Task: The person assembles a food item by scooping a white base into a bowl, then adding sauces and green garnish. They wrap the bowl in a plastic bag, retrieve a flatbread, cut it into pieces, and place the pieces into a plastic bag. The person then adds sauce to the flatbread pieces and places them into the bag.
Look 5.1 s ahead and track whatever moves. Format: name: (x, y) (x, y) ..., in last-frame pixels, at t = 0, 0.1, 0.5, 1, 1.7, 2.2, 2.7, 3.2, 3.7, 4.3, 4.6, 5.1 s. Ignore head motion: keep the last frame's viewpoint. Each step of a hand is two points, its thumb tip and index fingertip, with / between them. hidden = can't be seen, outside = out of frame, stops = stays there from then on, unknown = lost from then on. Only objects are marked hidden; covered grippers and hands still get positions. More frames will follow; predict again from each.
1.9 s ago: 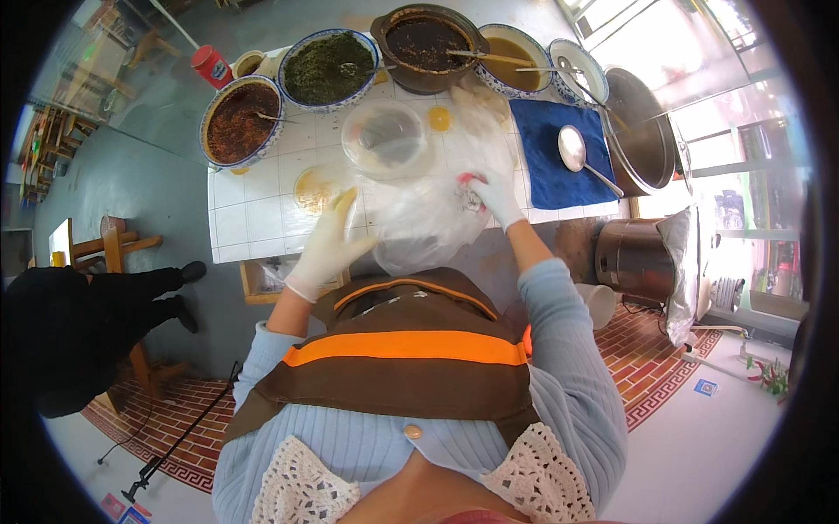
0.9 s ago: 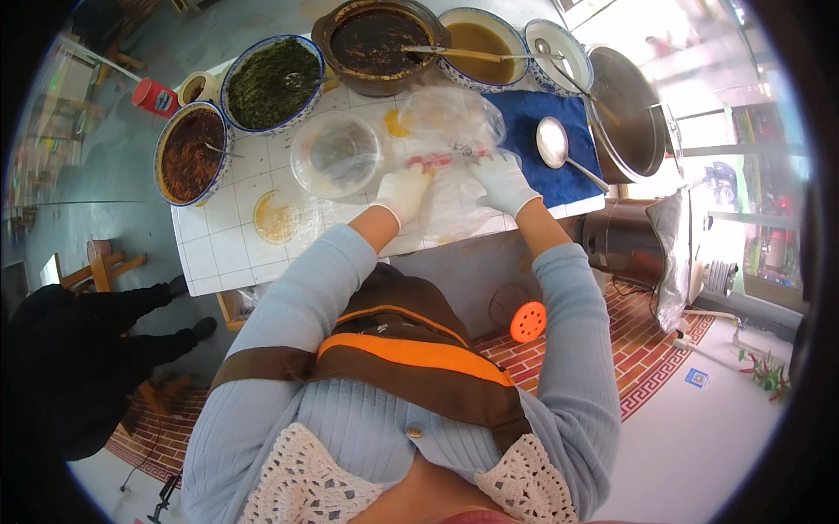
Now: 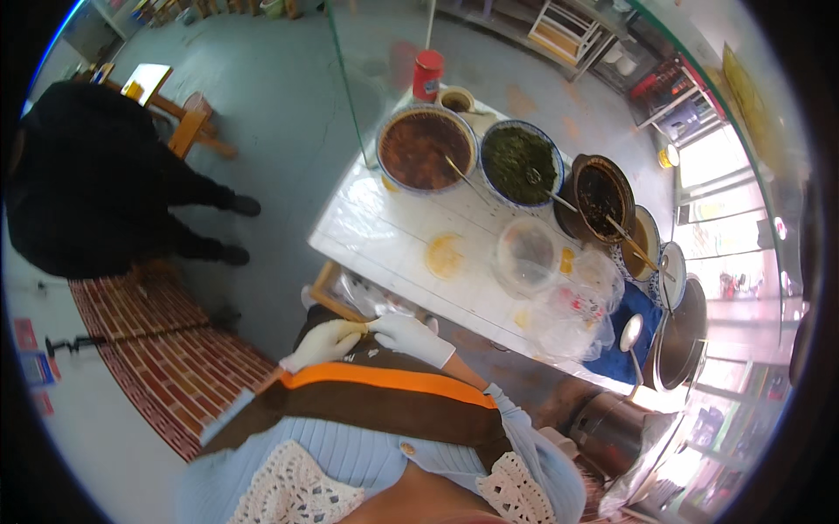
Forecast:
left hand: (357, 337)/(363, 329) (321, 324)/(329, 317) (207, 261)/(214, 256) (244, 118)/(254, 117) outside outside outside outside outside outside outside outside
right hand: (375, 336)/(368, 329) (350, 306)/(349, 302) (346, 250)/(360, 262) (346, 264)/(357, 283) (402, 83)/(394, 95) (483, 43)/(484, 52) outside outside outside outside outside outside/(569, 0)

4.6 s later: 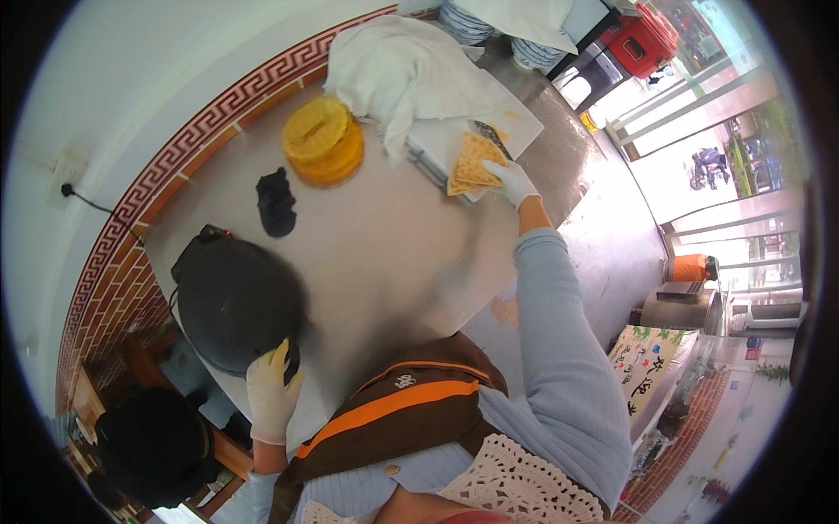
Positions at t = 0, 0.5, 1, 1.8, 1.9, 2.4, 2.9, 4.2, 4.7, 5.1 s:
flatbread wedge: (475, 164) (468, 123) (472, 123) (503, 141) (501, 143) (501, 142) (505, 141) (476, 174) (521, 402) (539, 512)
flatbread wedge: (469, 179) (477, 148) (477, 148) (477, 148) (477, 148) (477, 148) (477, 148) (471, 187) (514, 411) (535, 516)
speckled black cleaver: (493, 138) (493, 163) (520, 158) (532, 156) (534, 156) (520, 170) (501, 176) (526, 178) stops
left hand: (301, 372)/(289, 343) (469, 152)/(472, 122) (478, 131)/(475, 108) (502, 139)/(502, 117) (499, 139)/(500, 117) (501, 138)/(500, 118) (503, 135)/(500, 113) (473, 162)/(459, 147) (533, 403)/(537, 392) (548, 514)/(555, 503)
right hand: (487, 163)/(485, 158) (505, 191)/(504, 180) (518, 187)/(517, 180) (529, 176)/(525, 178) (529, 176)/(525, 178) (515, 190)/(513, 193) (496, 187)/(498, 190) (505, 175)/(512, 162) (532, 411)/(531, 396) (539, 521)/(542, 514)

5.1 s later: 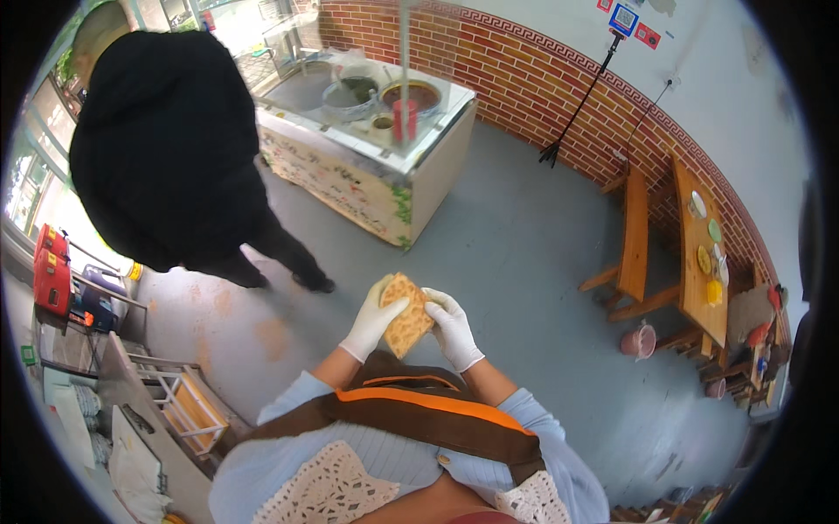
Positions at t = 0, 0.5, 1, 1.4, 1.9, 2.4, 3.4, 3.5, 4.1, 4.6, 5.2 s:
flatbread wedge: (405, 313) (557, 163) (496, 88) (427, 108) (432, 94) (444, 74) (454, 97) (453, 98) (447, 91) (424, 95) (415, 101)
flatbread wedge: (402, 330) (560, 174) (504, 92) (433, 111) (433, 95) hidden (437, 79) stops
metal chili sauce spoon: hidden hidden (386, 104) (386, 104) (386, 104) (386, 104) (415, 103) (414, 103) (404, 96) (381, 81) (400, 73)
left hand: (402, 301)/(395, 281) (561, 158)/(553, 148) (494, 85)/(482, 85) (426, 105)/(407, 112) (442, 90)/(424, 98) (451, 76)/(443, 86) (461, 93)/(463, 104) (462, 94)/(463, 105) (454, 86)/(458, 97) (428, 93)/(433, 101) (423, 98)/(419, 111)
right hand: (424, 306)/(420, 294) (575, 163)/(570, 160) (512, 74)/(500, 81) (482, 63)/(479, 70) (435, 67)/(433, 76) (436, 61)/(433, 76) (418, 88)/(417, 88) (417, 87)/(416, 86) (400, 87)/(406, 91) (373, 68)/(379, 76) (400, 60)/(404, 67)

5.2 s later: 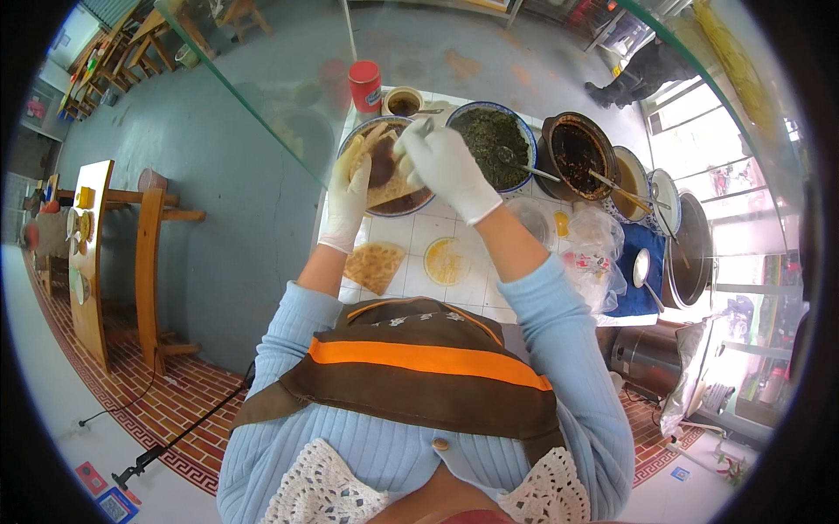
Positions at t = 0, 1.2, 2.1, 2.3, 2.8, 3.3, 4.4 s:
flatbread wedge: (380, 168) (368, 170) (338, 218) (343, 211) (374, 175) (384, 157) (374, 160)
metal chili sauce spoon: (409, 139) (444, 151) (399, 200) (416, 193) (435, 167) (430, 161) (447, 169)
left hand: (364, 159)/(363, 146) (350, 176)/(340, 152) (315, 228)/(306, 200) (324, 224)/(313, 196) (352, 178)/(344, 159) (363, 149)/(358, 135) (351, 160)/(342, 141)
right hand: (412, 129)/(406, 151) (457, 159)/(445, 159) (421, 208)/(413, 213) (450, 183)/(434, 190) (456, 163)/(441, 166) (442, 161)/(430, 162) (487, 171)/(471, 170)

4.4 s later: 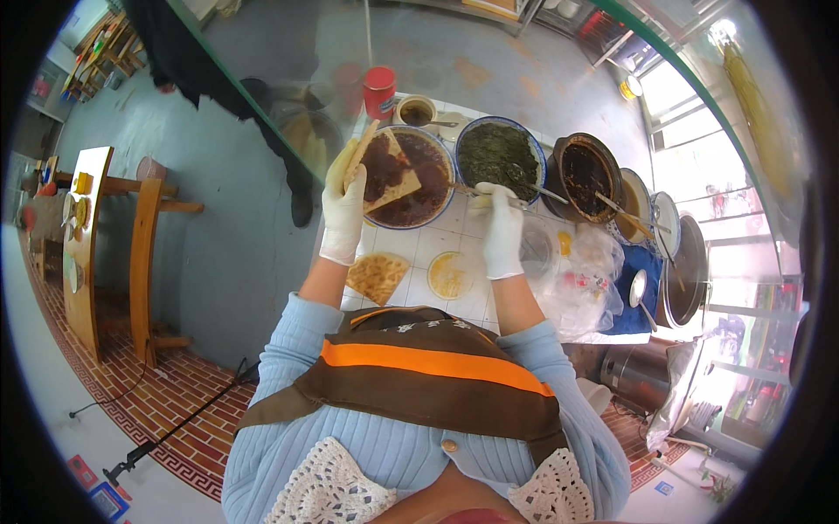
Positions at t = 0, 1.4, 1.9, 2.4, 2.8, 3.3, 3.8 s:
flatbread wedge: (384, 170) (474, 184) (481, 172) (488, 165) (492, 158) (494, 159) (527, 168)
metal chili sauce spoon: (459, 186) hidden (427, 207) (427, 207) (427, 207) (427, 207) hidden
metal herb spoon: (543, 191) (526, 193) (519, 178) (541, 165) (539, 174) (540, 187) hidden
left hand: (361, 169)/(352, 148) (460, 179)/(448, 160) (466, 164)/(455, 149) (475, 156)/(465, 140) (480, 148)/(469, 134) (482, 151)/(469, 133) (520, 160)/(521, 134)
right hand: (497, 189)/(481, 187) (533, 178)/(520, 174) (534, 171)/(529, 161) (552, 165)/(534, 158) (554, 168)/(537, 159) (542, 193)/(540, 178) (548, 156)/(543, 117)

